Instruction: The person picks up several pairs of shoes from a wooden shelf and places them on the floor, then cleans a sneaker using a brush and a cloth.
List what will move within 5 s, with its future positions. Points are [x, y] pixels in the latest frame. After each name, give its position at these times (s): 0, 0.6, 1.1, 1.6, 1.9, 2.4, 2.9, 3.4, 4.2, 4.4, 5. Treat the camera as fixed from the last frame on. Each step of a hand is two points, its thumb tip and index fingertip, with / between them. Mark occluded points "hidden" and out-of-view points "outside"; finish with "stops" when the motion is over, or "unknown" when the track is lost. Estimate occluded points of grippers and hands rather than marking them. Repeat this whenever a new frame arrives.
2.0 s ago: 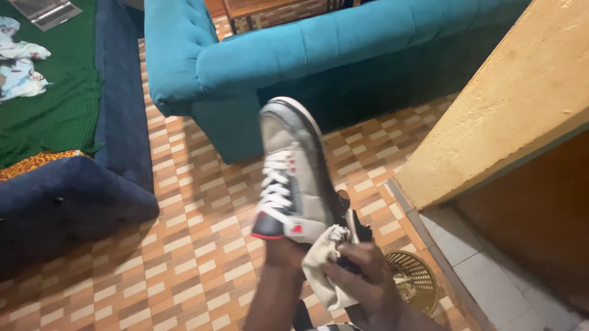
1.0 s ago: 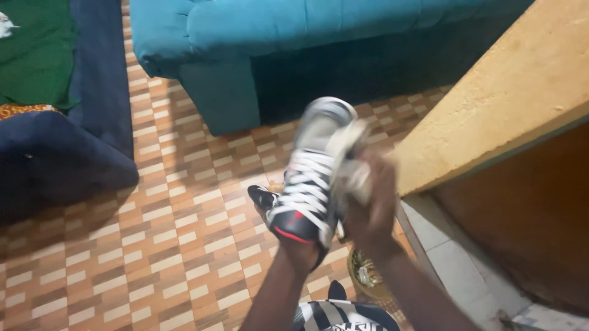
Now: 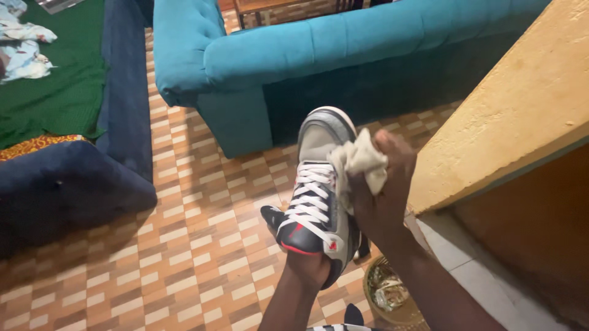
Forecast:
grey and black sneaker with white laces: [318, 195] [323, 200] [296, 186] [305, 213] [314, 210] [307, 239] [315, 211] [325, 207] [305, 210] [295, 204] [307, 219]
cream and navy cloth: [359, 165] [366, 175] [348, 273] [377, 233] [375, 253] [359, 275] [361, 269] [366, 265] [333, 230] [314, 229] [307, 244]
left hand: [271, 198]/[315, 182] [287, 200]/[323, 195] [298, 196]/[295, 193] [319, 215]/[327, 203] [325, 208]/[333, 194] [318, 261]/[322, 252] [289, 272]/[295, 258] [307, 249]/[307, 237] [313, 238]/[320, 229] [312, 242]/[324, 234] [308, 235]/[324, 233]
right hand: [346, 176]/[368, 150] [346, 192]/[366, 172] [346, 265]/[345, 253] [382, 223]/[367, 217] [384, 233]/[371, 228] [358, 248]/[340, 246] [363, 237]/[346, 231] [370, 235]/[356, 234] [335, 238]/[344, 221] [316, 212]/[318, 187] [299, 234]/[310, 224]

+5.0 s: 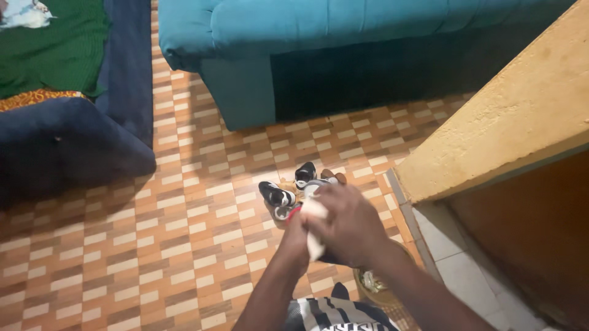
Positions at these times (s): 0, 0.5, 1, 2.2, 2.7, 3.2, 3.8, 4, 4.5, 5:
grey and black sneaker with white laces: [311, 198] [315, 202] [322, 190] [324, 188] [322, 167] [301, 178] [303, 188] [308, 200] [304, 202] [299, 191]
cream and navy cloth: [315, 225] [339, 221] [346, 218] [356, 208] [357, 172] [336, 194] [346, 195] [352, 186] [352, 195] [360, 206]
left hand: [312, 215]/[329, 212] [335, 232]/[333, 230] [332, 212]/[335, 215] [324, 203]/[322, 185] [320, 178]/[327, 166] [302, 182]/[312, 170] [308, 192]/[318, 182] [307, 192]/[326, 182] [296, 193]/[325, 183] [292, 189]/[317, 177]
right hand: [307, 215]/[318, 205] [333, 194]/[338, 184] [340, 190]/[348, 195] [370, 185]/[371, 180] [350, 189]/[367, 162] [326, 210]/[341, 183] [334, 213]/[347, 191] [342, 200]/[353, 187] [342, 208]/[349, 192] [352, 212]/[356, 180]

